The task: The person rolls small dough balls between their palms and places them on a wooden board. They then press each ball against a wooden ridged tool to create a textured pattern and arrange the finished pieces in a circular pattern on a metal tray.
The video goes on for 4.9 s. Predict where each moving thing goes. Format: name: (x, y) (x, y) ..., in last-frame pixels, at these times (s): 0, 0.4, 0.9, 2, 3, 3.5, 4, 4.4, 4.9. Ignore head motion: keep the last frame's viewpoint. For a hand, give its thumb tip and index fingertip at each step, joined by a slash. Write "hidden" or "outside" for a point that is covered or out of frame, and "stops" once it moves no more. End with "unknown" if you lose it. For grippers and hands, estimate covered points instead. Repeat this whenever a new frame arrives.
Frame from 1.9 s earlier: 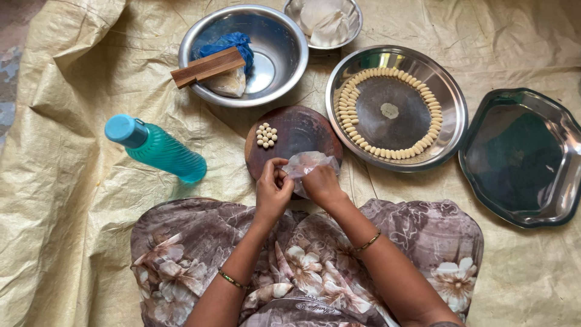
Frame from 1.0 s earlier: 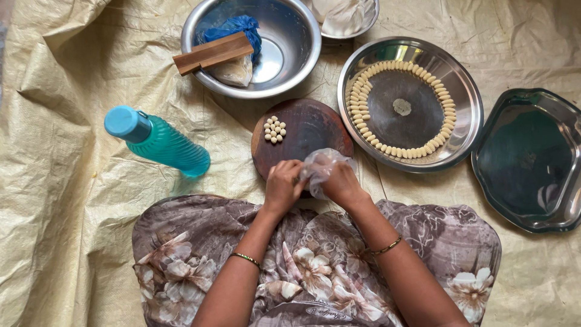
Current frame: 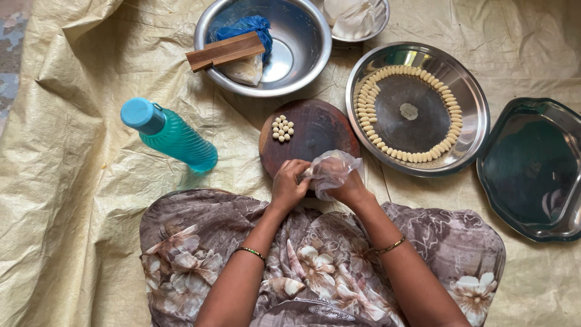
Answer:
small dough piece: hidden hidden (353, 153) (319, 172) (294, 161) (317, 175) (312, 173) (308, 171) (302, 169)
left hand: (308, 178)/(309, 166) (308, 178)/(308, 167) (306, 169)/(303, 150) (321, 176)/(319, 163) (291, 164)/(301, 156) (309, 174)/(316, 169) (314, 183)/(319, 172) (320, 185)/(324, 179) (300, 172)/(303, 163)
right hand: (317, 179)/(314, 169) (320, 187)/(321, 171) (363, 158)/(356, 147) (353, 165)/(331, 148) (328, 175)/(324, 162) (319, 186)/(316, 166) (317, 188)/(318, 175) (328, 191)/(330, 183) (371, 162)/(372, 159)

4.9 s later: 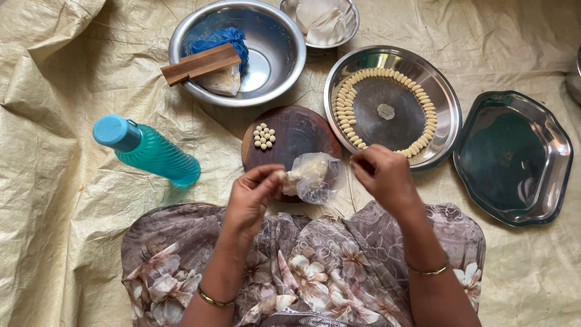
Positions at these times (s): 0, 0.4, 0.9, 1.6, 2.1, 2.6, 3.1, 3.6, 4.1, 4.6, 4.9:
clear plastic bag of dough: (313, 175) (308, 173) (311, 174) (318, 176) (318, 176) (318, 176) (318, 176) (324, 178) (313, 177) (314, 182) (297, 140)
left hand: (280, 179)/(282, 170) (278, 177)/(279, 166) (273, 172)/(278, 172) (280, 176)/(286, 192) (258, 213)/(268, 166) (266, 190)/(322, 160) (273, 199)/(290, 148) (342, 188)/(315, 166) (289, 164)/(292, 155) (317, 180)/(315, 170) (297, 120)/(292, 116)
right hand: (348, 164)/(348, 160) (313, 171)/(311, 171) (311, 170)/(309, 169) (313, 175)/(310, 165) (266, 255)/(246, 202) (264, 292)/(235, 240) (295, 273)/(269, 237) (350, 162)/(357, 174) (339, 166)/(344, 180) (322, 167)/(323, 181) (350, 141)/(343, 152)

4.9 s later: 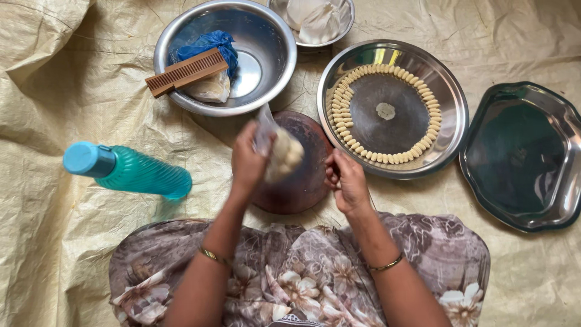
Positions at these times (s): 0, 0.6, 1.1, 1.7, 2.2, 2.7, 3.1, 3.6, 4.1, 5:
clear plastic bag of dough: (281, 150) (246, 88) (251, 91) (248, 82) stops
small dough piece: hidden hidden hidden (324, 172) (302, 179) (271, 209) hidden hidden hidden hidden
left hand: (275, 133)/(271, 127) (239, 69)/(230, 64) (243, 101)/(241, 101) (268, 106)/(269, 106) (275, 157)/(305, 142) (241, 173)/(274, 154) (249, 189)/(292, 161) (246, 191)/(294, 165) (241, 188)/(292, 168) (238, 178)/(294, 160)
right hand: (339, 150)/(331, 163) (301, 175)/(291, 181) (296, 175)/(287, 176) (343, 148)/(320, 149) (338, 179)/(317, 149) (275, 226)/(268, 179) (254, 242)/(238, 201) (246, 249)/(229, 204) (248, 256)/(230, 212) (238, 266)/(222, 216)

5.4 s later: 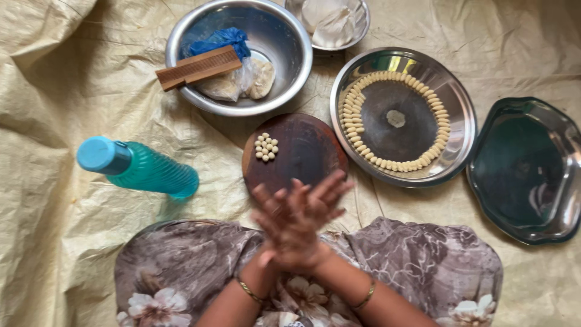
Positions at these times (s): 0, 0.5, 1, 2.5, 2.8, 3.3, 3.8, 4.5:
small dough piece: hidden hidden hidden (305, 189) (298, 182) (302, 177) (305, 173) (285, 174)
left hand: (279, 199)/(331, 167) (276, 205)/(315, 158) (302, 195)/(343, 173) (293, 180)/(311, 178) (301, 184)/(302, 175) (283, 171)/(288, 174) (294, 172)/(302, 176) (202, 86)/(188, 54)
right hand: (268, 252)/(261, 202) (267, 242)/(261, 193) (285, 234)/(278, 188) (331, 156)/(346, 137) (320, 163)/(321, 150) (307, 170)/(304, 163) (305, 175)/(305, 170) (285, 175)/(283, 169)

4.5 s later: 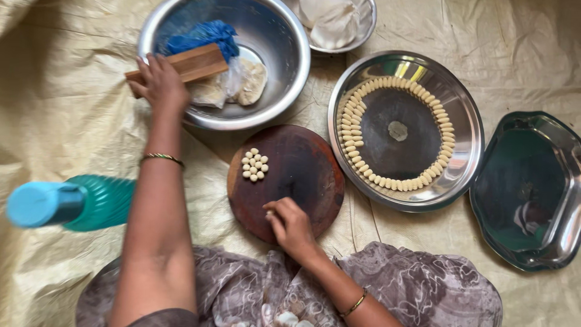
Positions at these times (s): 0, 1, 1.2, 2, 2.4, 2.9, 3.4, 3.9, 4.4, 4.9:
ridged wooden comb: (180, 70) (302, 208) (298, 201) (298, 213) (298, 202) (296, 203) (294, 200) (291, 209) (290, 203) (289, 199)
small dough piece: (270, 213) (376, 172) (372, 174) (334, 182) hidden hidden hidden hidden hidden (285, 190)
left hand: (176, 93)/(158, 54) (290, 223)/(273, 183) (295, 206)/(282, 172) (276, 205)/(271, 196) (269, 208)/(262, 199) (268, 202)/(263, 196) (274, 208)/(261, 196) (292, 218)/(276, 196) (285, 217)/(272, 198) (284, 216)/(272, 194)
right hand: (269, 215)/(268, 206) (367, 171)/(374, 167) (367, 173)/(373, 168) (344, 177)/(332, 178) (340, 177)/(336, 179) (345, 176)/(342, 192) (386, 167)/(378, 180) (323, 175)/(325, 179) (282, 191)/(295, 188) (280, 191)/(294, 186)

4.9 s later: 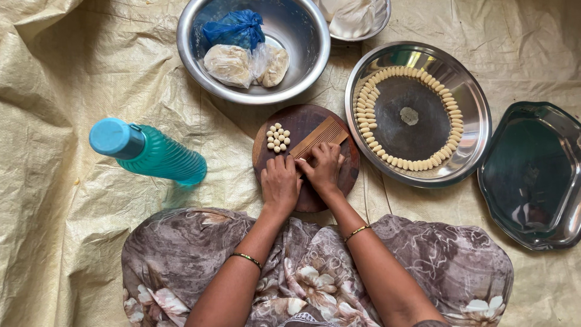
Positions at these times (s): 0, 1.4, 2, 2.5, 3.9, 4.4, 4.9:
small dough piece: (300, 161) (313, 148) (315, 144) (316, 144) (342, 132) (394, 129) (374, 130)
right hand: (296, 162)/(308, 158) (309, 143)/(331, 128) (314, 138)/(333, 124) (319, 131)/(326, 129) (347, 132)/(348, 127) (399, 125)/(398, 126) (379, 129)/(380, 129)

